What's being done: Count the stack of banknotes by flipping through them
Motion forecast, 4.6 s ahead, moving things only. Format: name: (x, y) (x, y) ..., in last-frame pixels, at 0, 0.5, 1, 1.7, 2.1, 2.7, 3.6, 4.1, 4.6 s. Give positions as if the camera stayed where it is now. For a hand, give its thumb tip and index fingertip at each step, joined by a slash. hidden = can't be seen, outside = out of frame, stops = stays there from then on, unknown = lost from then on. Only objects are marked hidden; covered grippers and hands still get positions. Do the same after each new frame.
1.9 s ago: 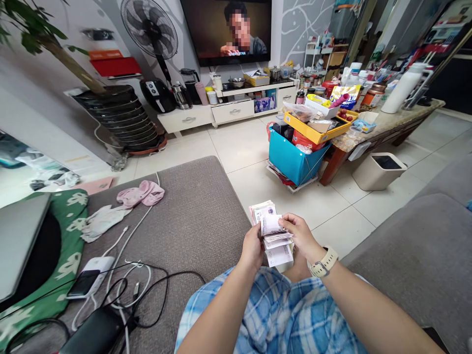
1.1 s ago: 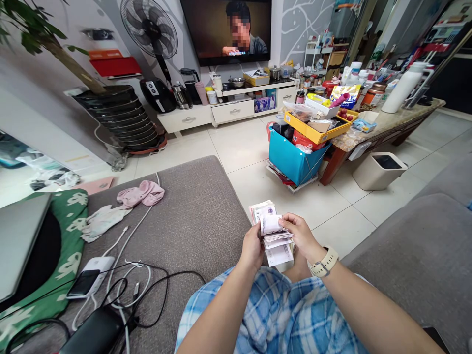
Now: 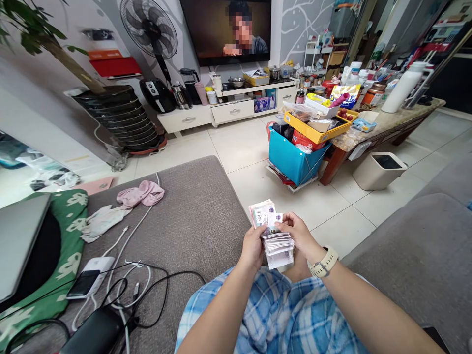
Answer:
stack of banknotes: (274, 235) (273, 234) (273, 234) (273, 214) (268, 217) (272, 220) (274, 221) stops
left hand: (268, 225)/(268, 222) (267, 223)/(268, 222) (263, 220)/(267, 221) (263, 203)/(264, 203) (260, 209)/(261, 208) (264, 214)/(264, 210) (264, 213)/(266, 212) (265, 213)/(268, 213) (270, 217)/(273, 215)
right hand: (274, 223)/(282, 222) (278, 219)/(285, 227) (278, 219)/(284, 226) (284, 210)/(286, 214) (275, 211)/(278, 214) (281, 208)/(281, 216) stops

